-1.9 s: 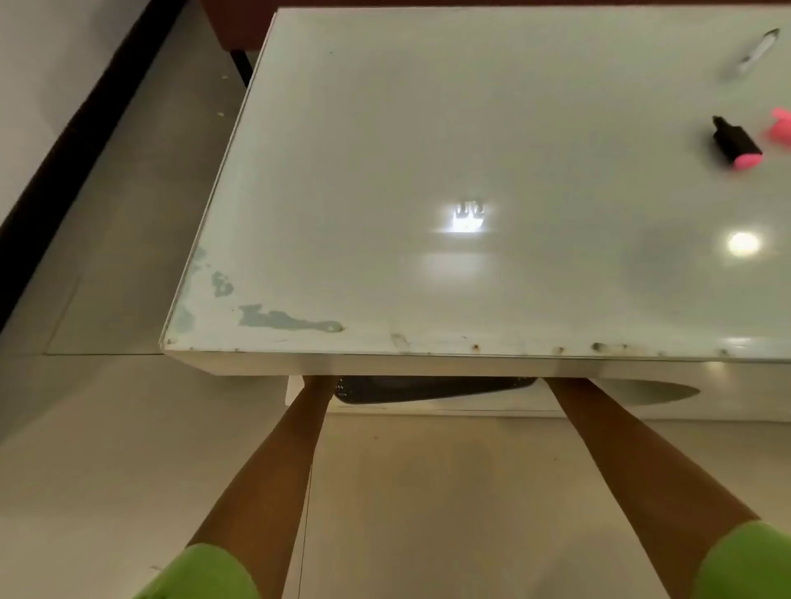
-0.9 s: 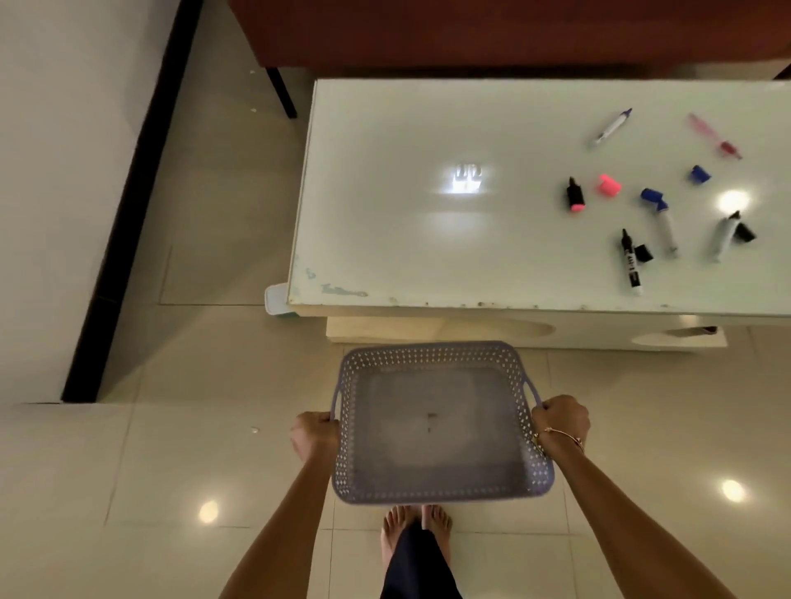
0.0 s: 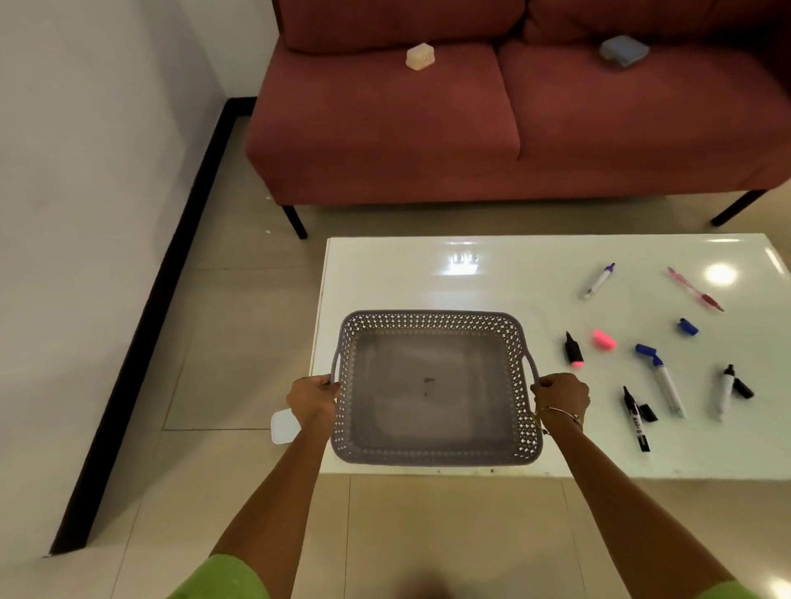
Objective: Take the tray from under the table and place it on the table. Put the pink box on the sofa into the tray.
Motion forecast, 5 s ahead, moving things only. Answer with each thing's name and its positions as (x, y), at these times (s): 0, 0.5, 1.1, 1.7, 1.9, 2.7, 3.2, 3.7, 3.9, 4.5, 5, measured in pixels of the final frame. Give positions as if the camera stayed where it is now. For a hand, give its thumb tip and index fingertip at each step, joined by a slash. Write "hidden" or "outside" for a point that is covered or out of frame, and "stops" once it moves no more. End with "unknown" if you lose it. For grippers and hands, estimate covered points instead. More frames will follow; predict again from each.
small pink box: (420, 56) (420, 56) (420, 56) (420, 56) (420, 56) (420, 56) (420, 56) (417, 51) (415, 40) (460, 63) (469, 227)
left hand: (339, 387)/(338, 382) (340, 371)/(323, 361) (304, 356)/(283, 317) (167, 237)/(153, 198) (173, 201)/(163, 164) (316, 24)/(319, 2) (375, 19)/(378, 1) (386, 51)/(390, 35) (390, 45)/(395, 28) (444, 63)/(463, 46) (466, 158)/(498, 153)
right hand: (538, 390)/(533, 388) (513, 358)/(534, 351) (321, 366)/(348, 327) (190, 239)/(234, 223) (202, 201)/(245, 191) (334, 35)/(366, 34) (392, 36)/(418, 26) (407, 64)/(422, 47) (410, 54)/(422, 40) (467, 72)/(474, 85) (472, 249)/(486, 263)

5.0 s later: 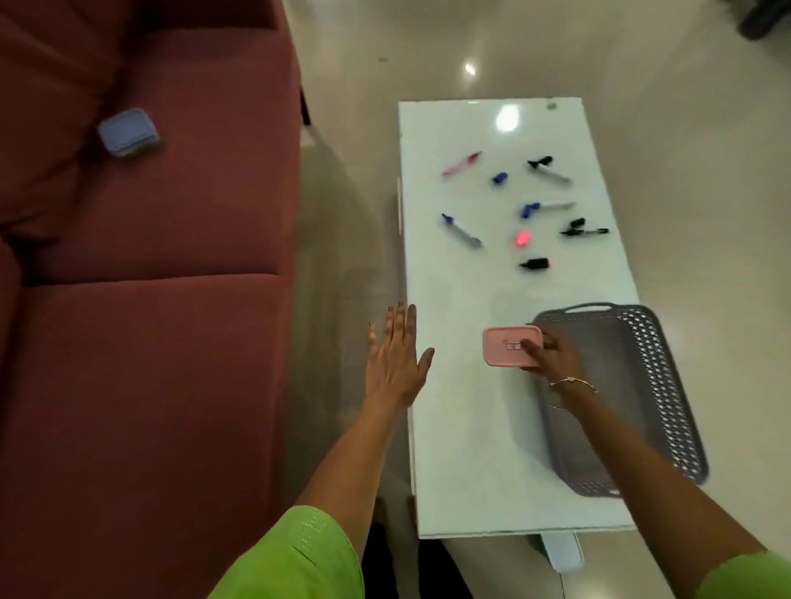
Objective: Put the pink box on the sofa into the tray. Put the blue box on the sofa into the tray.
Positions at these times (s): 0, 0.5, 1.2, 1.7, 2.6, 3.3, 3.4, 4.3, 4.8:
small pink box: (512, 346) (592, 437) (582, 463) stops
blue square box: (129, 132) (129, 132) (129, 132) (129, 132) (129, 132) (137, 116) (156, 105) (570, 304) (652, 431)
left hand: (430, 344)/(407, 304) (526, 385)/(507, 342) (518, 394)/(495, 350) (463, 348)/(442, 309) (125, 142)/(97, 132) (126, 135)/(99, 127) (139, 115)/(115, 104) (525, 260)/(531, 226) (590, 382)/(595, 342)
right hand: (520, 343)/(527, 330) (604, 435)/(605, 422) (597, 461)/(590, 448) (501, 360)/(524, 328) (150, 133)/(167, 115) (156, 113)/(163, 116) (178, 103)/(184, 104) (602, 318)/(606, 323) (693, 447)/(695, 447)

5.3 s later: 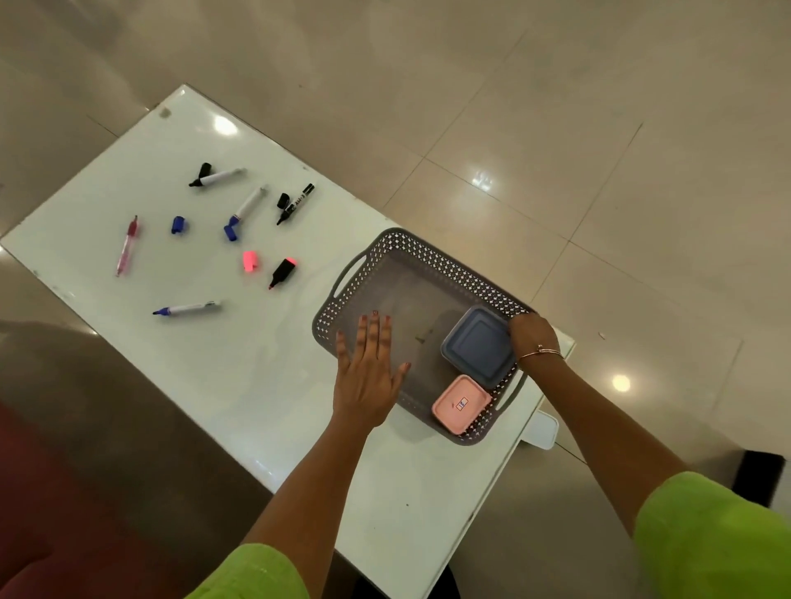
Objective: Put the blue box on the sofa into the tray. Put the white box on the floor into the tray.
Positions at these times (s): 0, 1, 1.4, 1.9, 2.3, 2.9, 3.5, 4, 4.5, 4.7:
white-lidded teal box: (539, 430) (539, 430) (539, 430) (550, 422) (631, 379) (449, 344) (391, 354) (401, 366) (412, 355) (412, 355)
left hand: (407, 359)/(382, 319) (662, 448)/(643, 401) (552, 431)/(546, 400) (554, 429)/(554, 394) (625, 381)/(617, 341) (403, 380)/(375, 349) (374, 366)/(332, 346) (378, 364)/(340, 343) (397, 346)/(360, 328) (415, 328)/(379, 308)
right hand: (524, 327)/(519, 326) (654, 430)/(674, 402) (556, 452)/(570, 410) (551, 449)/(558, 411) (639, 414)/(647, 356) (477, 365)/(442, 305) (423, 369)/(374, 323) (429, 377)/(385, 335) (440, 379)/(381, 331) (434, 357)/(406, 308)

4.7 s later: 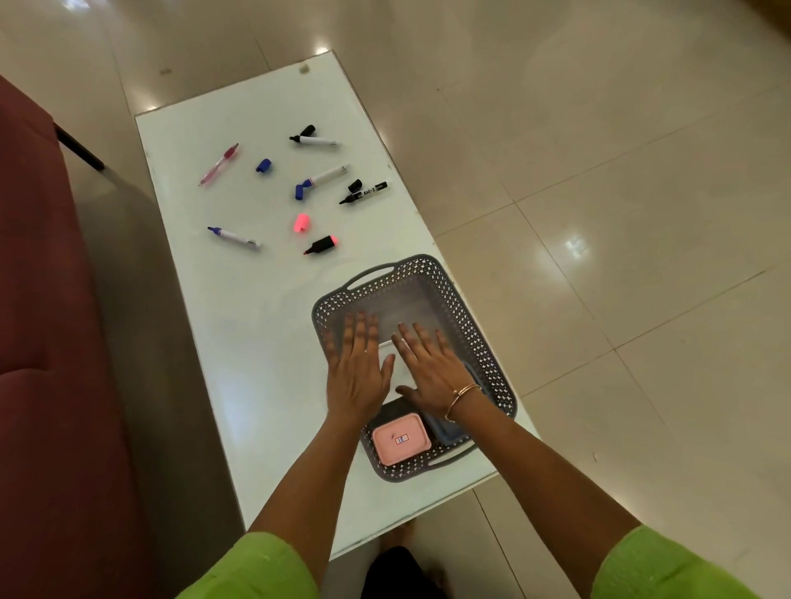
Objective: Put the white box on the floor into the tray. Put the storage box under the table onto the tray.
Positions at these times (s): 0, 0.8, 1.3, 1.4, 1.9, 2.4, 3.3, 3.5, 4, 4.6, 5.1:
mauve compartment storage box: hidden hidden hidden hidden (359, 127) (351, 154) (399, 43) (387, 91) (426, 275) (426, 309) (427, 312)
left hand: (390, 352)/(371, 318) (506, 179)/(466, 169) (441, 96)/(406, 89) (436, 84)/(402, 89) (387, 133)/(372, 150) (361, 193)/(370, 202) (415, 68)/(413, 76) (409, 114)/(408, 128) (462, 297)/(461, 299) (456, 328)/(459, 331) (359, 216)/(340, 236)
right hand: (395, 386)/(396, 331) (534, 167)/(507, 149) (442, 77)/(416, 67) (432, 77)/(406, 63) (378, 116)/(376, 120) (344, 155)/(347, 159) (403, 19)/(408, 30) (394, 59)/(396, 70) (423, 234)/(425, 234) (422, 271)/(423, 268) (334, 200)/(327, 198)

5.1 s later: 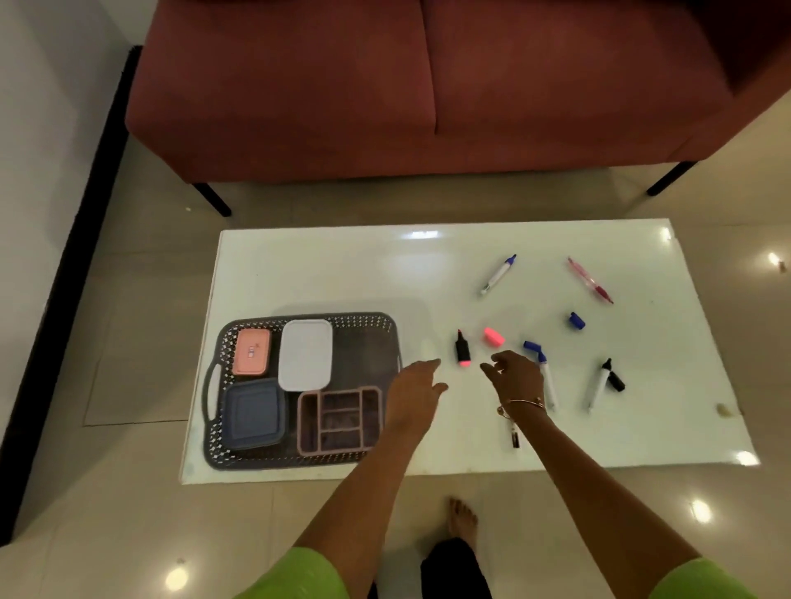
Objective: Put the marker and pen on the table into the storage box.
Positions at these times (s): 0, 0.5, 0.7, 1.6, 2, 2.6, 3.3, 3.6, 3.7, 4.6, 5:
black-bodied pink highlighter: (462, 350) (464, 346) (468, 354) (414, 373) (374, 393) (371, 405) stops
pink highlighter cap: (493, 336) (489, 342) (494, 342) (434, 369) (376, 411) (369, 425) stops
black marker with printed label: (513, 430) (513, 430) (513, 430) (513, 430) (513, 430) (513, 408) (476, 393) (469, 386) (463, 385) (403, 417) (373, 433)
black marker cap: (524, 409) (524, 409) (524, 409) (524, 409) (524, 409) (524, 407) (517, 380) (496, 375) (491, 373) (408, 423) (366, 449)
left hand: (445, 382)/(435, 358) (478, 352)/(455, 349) (473, 359)/(464, 353) (411, 386)/(420, 364) (357, 359)/(369, 332) (527, 421)/(508, 415) (475, 405)/(473, 392) (471, 395)/(468, 383) (467, 391)/(464, 379) (346, 380)/(346, 353) (465, 349)/(470, 329)
right hand: (482, 368)/(491, 363) (490, 347)/(495, 341) (493, 348)/(493, 340) (439, 375)/(429, 358) (375, 424)/(374, 393) (521, 417)/(534, 411) (526, 380)/(517, 370) (507, 374)/(497, 366) (504, 370)/(494, 365) (376, 440)/(370, 417) (531, 363)/(537, 359)

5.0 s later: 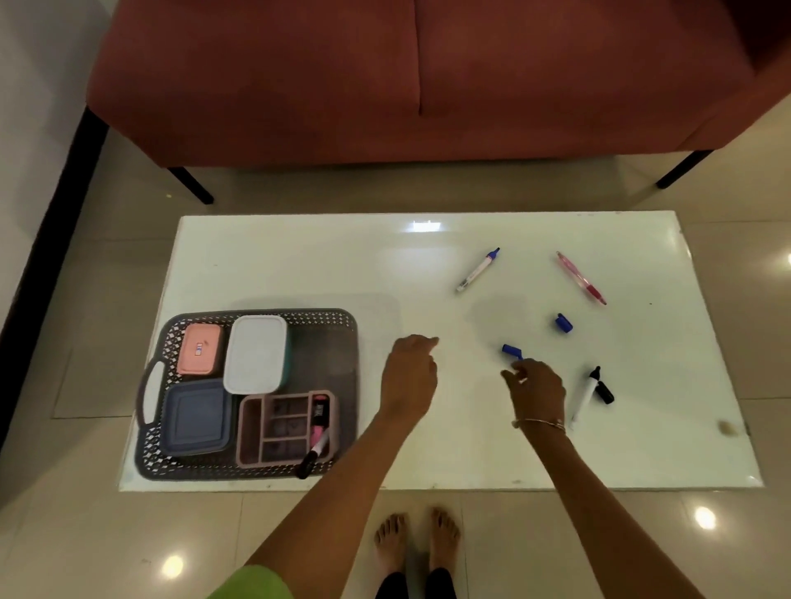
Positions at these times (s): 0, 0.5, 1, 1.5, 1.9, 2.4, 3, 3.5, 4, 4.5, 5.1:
white marker with blue tip: (526, 386) (530, 388) (504, 369) (445, 366) (425, 375) (417, 371) (298, 399) stops
blue marker cap: (512, 351) (512, 350) (524, 327) (466, 334) (444, 342) (432, 342) (287, 390) (296, 387) stops
white marker with black tip: (586, 393) (586, 393) (586, 393) (586, 393) (586, 393) (586, 393) (586, 393) (586, 393) (576, 390) (559, 374) (499, 356)
black marker cap: (604, 392) (604, 392) (604, 392) (604, 392) (604, 392) (604, 392) (604, 392) (604, 392) (603, 392) (614, 369) (550, 342)
left hand: (424, 355)/(433, 332) (541, 384)/(511, 381) (503, 385)/(492, 389) (446, 381)/(435, 377) (426, 389)/(417, 386) (421, 382)/(413, 384) (226, 405)/(224, 354) (419, 363)/(430, 329) (594, 408)/(572, 390) (565, 386)/(558, 387) (490, 365)/(489, 371)
right hand: (504, 372)/(512, 367) (499, 353)/(506, 334) (526, 317)/(528, 311) (473, 331)/(471, 320) (450, 339)/(447, 329) (420, 356)/(428, 333) (283, 398)/(276, 375) (499, 363)/(505, 346) (597, 401)/(610, 396) (618, 375)/(614, 365) (558, 346)/(546, 331)

